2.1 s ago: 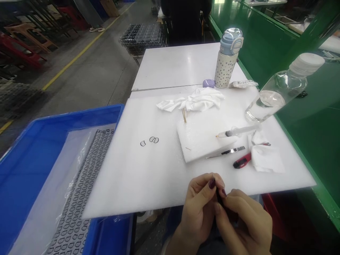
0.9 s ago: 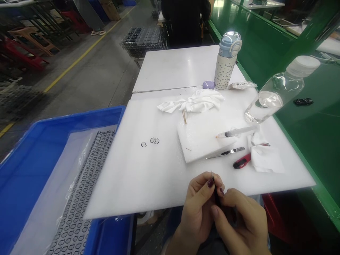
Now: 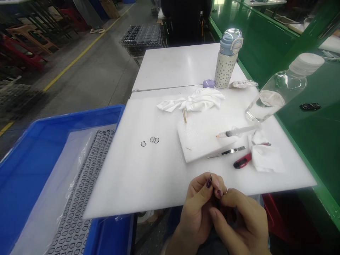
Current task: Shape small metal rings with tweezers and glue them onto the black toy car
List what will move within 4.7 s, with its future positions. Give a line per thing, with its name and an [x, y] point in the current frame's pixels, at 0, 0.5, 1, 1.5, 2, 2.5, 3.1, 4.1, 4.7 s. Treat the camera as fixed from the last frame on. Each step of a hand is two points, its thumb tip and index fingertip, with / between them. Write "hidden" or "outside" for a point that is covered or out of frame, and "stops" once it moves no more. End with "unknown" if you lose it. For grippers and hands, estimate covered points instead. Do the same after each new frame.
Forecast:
black tweezers with yellow band: hidden hidden hidden hidden hidden hidden [253, 205] [244, 202] [236, 200]
small thin metal ring: [210, 176] [214, 181] [214, 183] [215, 183] [212, 184] [208, 183] [209, 179] [189, 173] [186, 172]
left hand: [214, 182]/[216, 194] [215, 185]/[220, 197] [215, 189]/[219, 199] [220, 191]/[214, 193] [220, 189]/[212, 195] [214, 190]/[214, 195] [213, 180]/[213, 182] [184, 172]/[190, 173] [186, 169]/[190, 172]
right hand: [216, 205]/[221, 215] [218, 207]/[222, 217] [218, 209]/[223, 220] [222, 211]/[214, 205] [217, 209]/[206, 212] [220, 206]/[214, 209] [253, 213]/[232, 190] [230, 196]/[237, 202] [227, 197]/[232, 203]

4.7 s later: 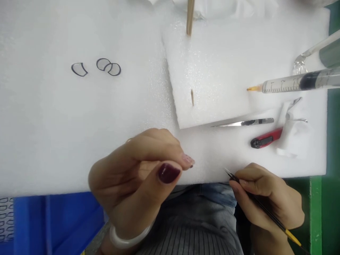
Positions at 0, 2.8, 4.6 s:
black toy car: hidden [329, 158] [224, 161]
black tweezers with yellow band: [264, 207] [273, 68] [273, 68]
glue syringe: [300, 83] [300, 83] outside
right hand: [231, 181]/[243, 197] [329, 167]/[338, 185] unknown

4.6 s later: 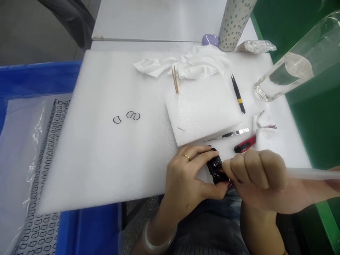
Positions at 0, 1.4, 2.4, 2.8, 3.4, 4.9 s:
black toy car: [216, 167] [219, 165] [221, 166] [221, 166] [217, 168] [212, 159]
glue syringe: [303, 174] [247, 170] [320, 216] [319, 225] [239, 112] [239, 109]
left hand: [223, 177]/[219, 155] [234, 182]/[216, 153] [236, 178]/[217, 153] [234, 176]/[218, 154] [223, 179]/[218, 158] [119, 114]/[135, 113]
right hand: [248, 229]/[252, 193] [276, 179]/[267, 212] [301, 195]/[288, 211] [301, 195]/[286, 221] unknown

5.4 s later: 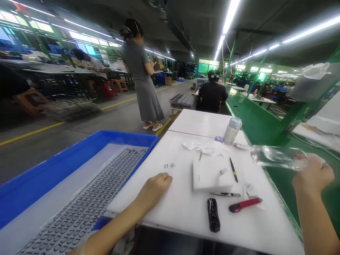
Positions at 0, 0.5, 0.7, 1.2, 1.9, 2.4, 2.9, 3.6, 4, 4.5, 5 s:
clear plastic bottle with white cap: [279, 158] [279, 157] [278, 161] [265, 154] [253, 154] stops
small white wiping cloth: [254, 198] [254, 198] [254, 198] [254, 198] [211, 208] [206, 212] [227, 225] [226, 233] [225, 232] [224, 229] [225, 232]
left hand: [160, 183]/[168, 187] [174, 182]/[169, 183] [172, 180]/[170, 183] [182, 188]/[184, 187] [205, 202]/[205, 202] [208, 204]/[206, 204] [209, 218]/[209, 212] [209, 219]/[212, 210] [207, 218]/[212, 210] [207, 218]/[212, 209] [207, 217]/[212, 207]
right hand: [303, 152]/[306, 150] [276, 164]/[276, 154] [273, 167]/[271, 158] [278, 145]/[286, 141] [213, 201]/[208, 201] [211, 207]/[206, 208] [229, 216]/[226, 217] [221, 220]/[219, 221] [220, 218]/[219, 220] [220, 218]/[219, 220] [217, 223]/[219, 222]

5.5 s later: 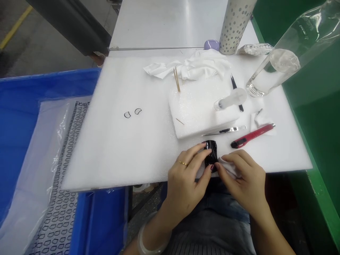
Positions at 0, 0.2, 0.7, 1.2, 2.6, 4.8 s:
black toy car: [211, 155] [212, 155] [212, 155] [213, 154] outside hidden
red utility knife: [253, 136] [253, 136] [253, 136] [253, 136] [253, 136] [326, 118]
small white wiping cloth: [228, 167] [231, 167] [236, 167] [220, 166] [280, 140] [280, 140]
left hand: [206, 161]/[212, 151] [208, 161]/[211, 150] [205, 160]/[212, 152] [207, 163]/[214, 145] [205, 162]/[207, 162] [198, 159]/[204, 155]
right hand: [219, 161]/[221, 161] [223, 160]/[223, 161] [228, 161]/[226, 164] [220, 169]/[215, 164] outside [330, 124]/outside

